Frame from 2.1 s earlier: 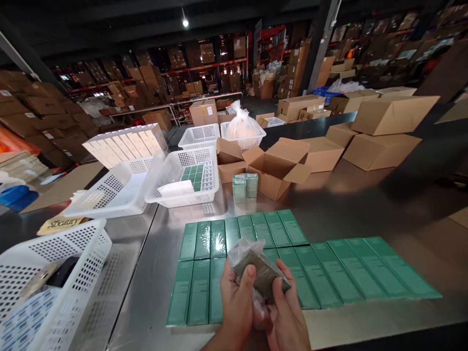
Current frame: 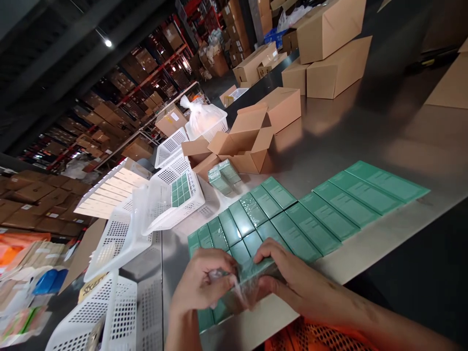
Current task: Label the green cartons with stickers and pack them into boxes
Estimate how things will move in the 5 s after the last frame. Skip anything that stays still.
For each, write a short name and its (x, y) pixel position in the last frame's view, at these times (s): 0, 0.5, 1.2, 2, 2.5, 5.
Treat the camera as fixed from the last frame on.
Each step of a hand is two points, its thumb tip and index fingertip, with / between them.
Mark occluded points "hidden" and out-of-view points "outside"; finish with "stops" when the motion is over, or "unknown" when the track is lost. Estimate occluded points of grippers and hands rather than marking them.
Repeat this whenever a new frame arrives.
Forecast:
green carton: (252, 274) (243, 251) (186, 250) (291, 184) (281, 187) (281, 187)
green carton: (230, 174) (230, 174) (230, 174) (230, 174) (230, 174) (275, 247)
clear plastic wrapper: (241, 285) (244, 261) (352, 254) (283, 237) (253, 230) hidden
clear plastic wrapper: hidden hidden (191, 279) (236, 312) (245, 288) hidden
clear plastic wrapper: (230, 173) (230, 173) (230, 173) (230, 173) (230, 173) (295, 274)
left hand: (239, 275)/(242, 281) (228, 246)/(225, 233) (171, 246)/(180, 244) (240, 274)/(243, 270) (219, 251)/(230, 233) (282, 291)/(289, 293)
right hand: (261, 277)/(255, 264) (269, 244)/(269, 243) (339, 221)/(339, 245) (290, 181)/(295, 180) (249, 262)/(229, 210) (271, 228)/(262, 215)

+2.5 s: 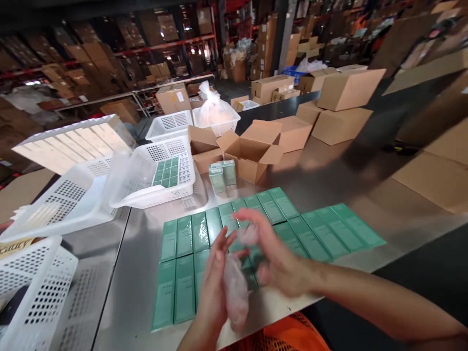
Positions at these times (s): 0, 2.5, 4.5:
green carton: (230, 174) (273, 256) (292, 198)
green carton: (217, 178) (217, 178) (228, 202)
clear plastic wrapper: (230, 173) (271, 285) (214, 291)
clear plastic wrapper: (217, 177) (217, 177) (220, 202)
left hand: (218, 247)/(224, 232) (272, 300)/(269, 303) (209, 272)/(213, 258)
right hand: (256, 266)/(240, 209) (280, 238)/(267, 224) (246, 200)/(243, 190)

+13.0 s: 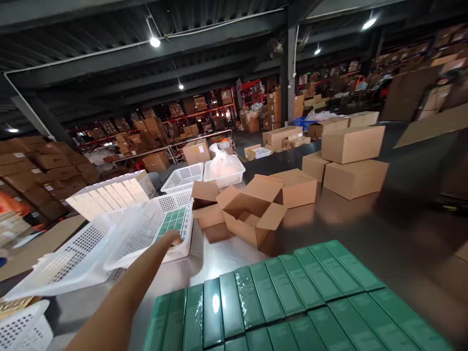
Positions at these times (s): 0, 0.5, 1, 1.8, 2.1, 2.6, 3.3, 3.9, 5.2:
sheet of green stickers: (139, 255) (139, 255) outside outside outside hidden outside outside outside

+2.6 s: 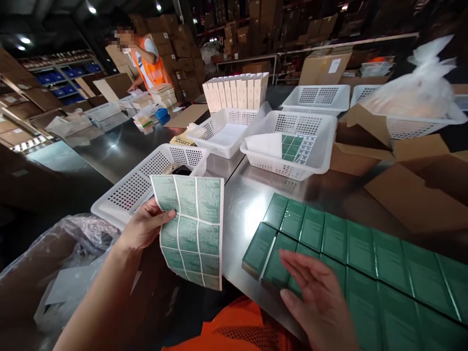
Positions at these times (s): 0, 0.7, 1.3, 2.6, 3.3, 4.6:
sheet of green stickers: (190, 229) (242, 260) (243, 256) (222, 246) (224, 288) (224, 287)
green sticker: hidden (257, 253) (257, 254) (243, 302) (256, 250) (258, 250)
left hand: (176, 212)/(176, 200) (221, 228)/(216, 224) (220, 232)/(216, 228) (219, 225)/(215, 223) (248, 256)/(237, 269) (248, 254)/(230, 261)
right hand: (285, 281)/(295, 258) (261, 249)/(281, 236) (264, 249)/(284, 230) (266, 315)/(258, 320) (261, 236)/(262, 239) (267, 239)/(276, 226)

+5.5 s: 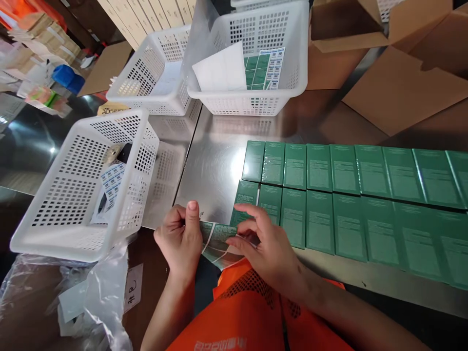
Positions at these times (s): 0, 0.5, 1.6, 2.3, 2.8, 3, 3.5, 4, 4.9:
sheet of green stickers: (218, 244) (219, 245) (241, 298) (245, 264) (251, 244) (251, 245) (239, 233) (268, 277) (302, 304)
green sticker: (223, 237) (230, 300) (271, 218) (276, 212) stops
green sticker: hidden hidden hidden hidden (245, 231) (247, 230) (237, 217) (317, 234) (294, 226)
left hand: (190, 200)/(193, 223) (197, 188)/(195, 211) (260, 227)/(251, 243) (225, 196)/(220, 221) (225, 198)/(230, 228) (224, 201)/(229, 225) (231, 209)/(225, 206) (251, 222)/(247, 230) (285, 238)/(277, 252)
right hand: (231, 238)/(230, 208) (255, 299)/(242, 316) (275, 203)/(283, 189) (277, 230)/(286, 223) (246, 239)/(253, 225) (255, 232)/(255, 227) (242, 245)/(240, 252) (325, 217)/(331, 221) (296, 208)/(304, 214)

